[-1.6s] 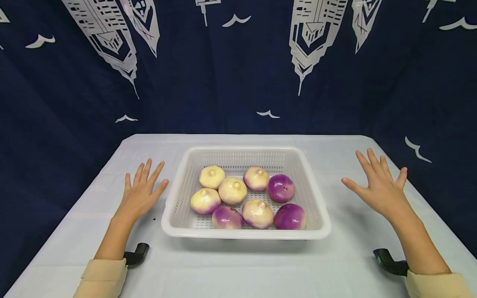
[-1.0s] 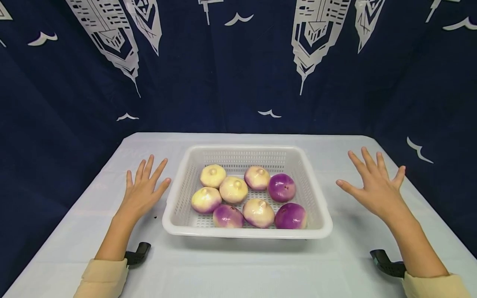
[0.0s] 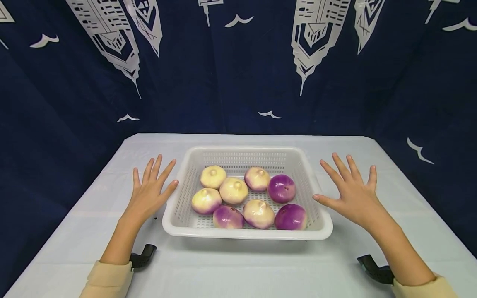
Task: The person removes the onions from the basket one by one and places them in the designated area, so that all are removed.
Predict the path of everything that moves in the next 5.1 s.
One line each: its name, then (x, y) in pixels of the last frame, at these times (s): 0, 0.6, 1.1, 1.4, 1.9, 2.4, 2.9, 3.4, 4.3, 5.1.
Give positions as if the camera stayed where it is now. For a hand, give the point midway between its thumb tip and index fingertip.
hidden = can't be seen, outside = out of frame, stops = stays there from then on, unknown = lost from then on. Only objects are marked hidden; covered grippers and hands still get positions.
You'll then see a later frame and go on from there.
purple onion: (291, 219) (291, 219) (291, 219) (291, 219) (291, 219) (287, 218) (287, 217) (287, 218) (291, 207) (297, 197)
right hand: (323, 179) (302, 190) (292, 200) (285, 205) (279, 214) (280, 218) (279, 217) (280, 214) (289, 208) (294, 197)

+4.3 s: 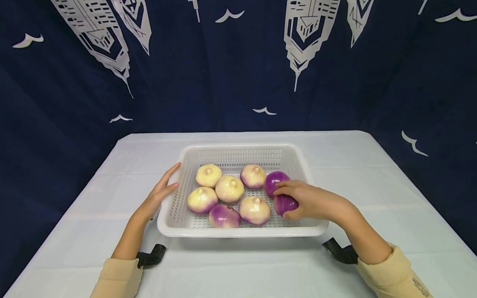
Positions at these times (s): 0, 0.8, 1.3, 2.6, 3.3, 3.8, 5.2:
purple onion: (287, 204) (293, 194) (297, 182) (316, 149) (326, 149) (324, 158) (320, 170)
right hand: (286, 205) (290, 194) (295, 184) (318, 150) (328, 147) (326, 155) (318, 166)

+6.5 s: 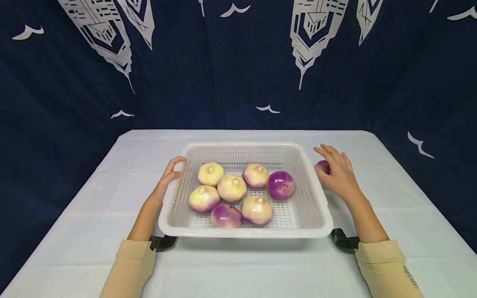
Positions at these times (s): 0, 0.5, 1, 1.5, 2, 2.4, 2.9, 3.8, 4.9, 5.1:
right hand: (321, 158) (321, 153) (313, 152) (302, 159) (292, 168) (287, 175) (285, 177) (273, 185) (273, 179) (273, 179)

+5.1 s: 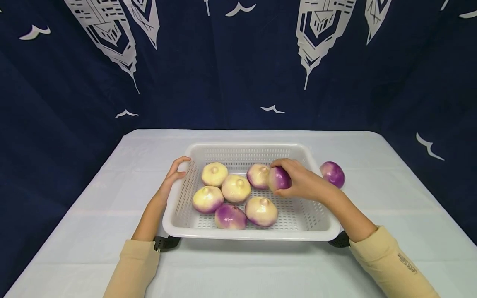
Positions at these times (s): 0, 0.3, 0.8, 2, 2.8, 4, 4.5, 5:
purple onion: (281, 180) (282, 177) (292, 169) (352, 163) (357, 173) (355, 175) stops
right hand: (278, 180) (280, 177) (290, 175) (349, 164) (355, 172) (349, 169) (345, 163) (328, 159)

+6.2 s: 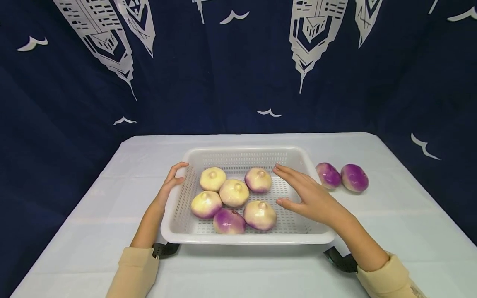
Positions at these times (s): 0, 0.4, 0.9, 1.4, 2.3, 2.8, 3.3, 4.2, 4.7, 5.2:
cream onion with purple base: (260, 215) (260, 215) (260, 215) (260, 215) (259, 215) (259, 214) (259, 216) (262, 212) (263, 204) (265, 198)
right hand: (281, 185) (277, 191) (260, 200) (257, 207) (259, 211) (259, 209) (260, 212) (263, 210) (264, 202) (267, 198)

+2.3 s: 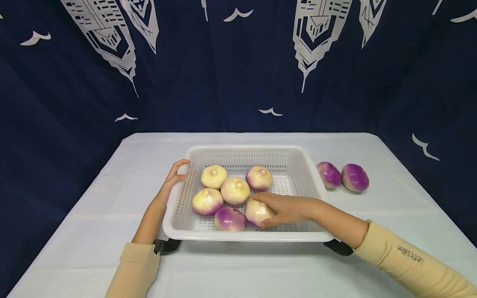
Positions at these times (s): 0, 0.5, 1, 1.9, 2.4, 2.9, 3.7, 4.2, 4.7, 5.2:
cream onion with purple base: (260, 213) (260, 213) (260, 214) (263, 210) (264, 202) (266, 196) (272, 194) (279, 188) (296, 181) (321, 170)
right hand: (260, 209) (260, 207) (261, 210) (264, 209) (265, 200) (268, 196) (274, 194) (281, 188) (298, 181) (324, 169)

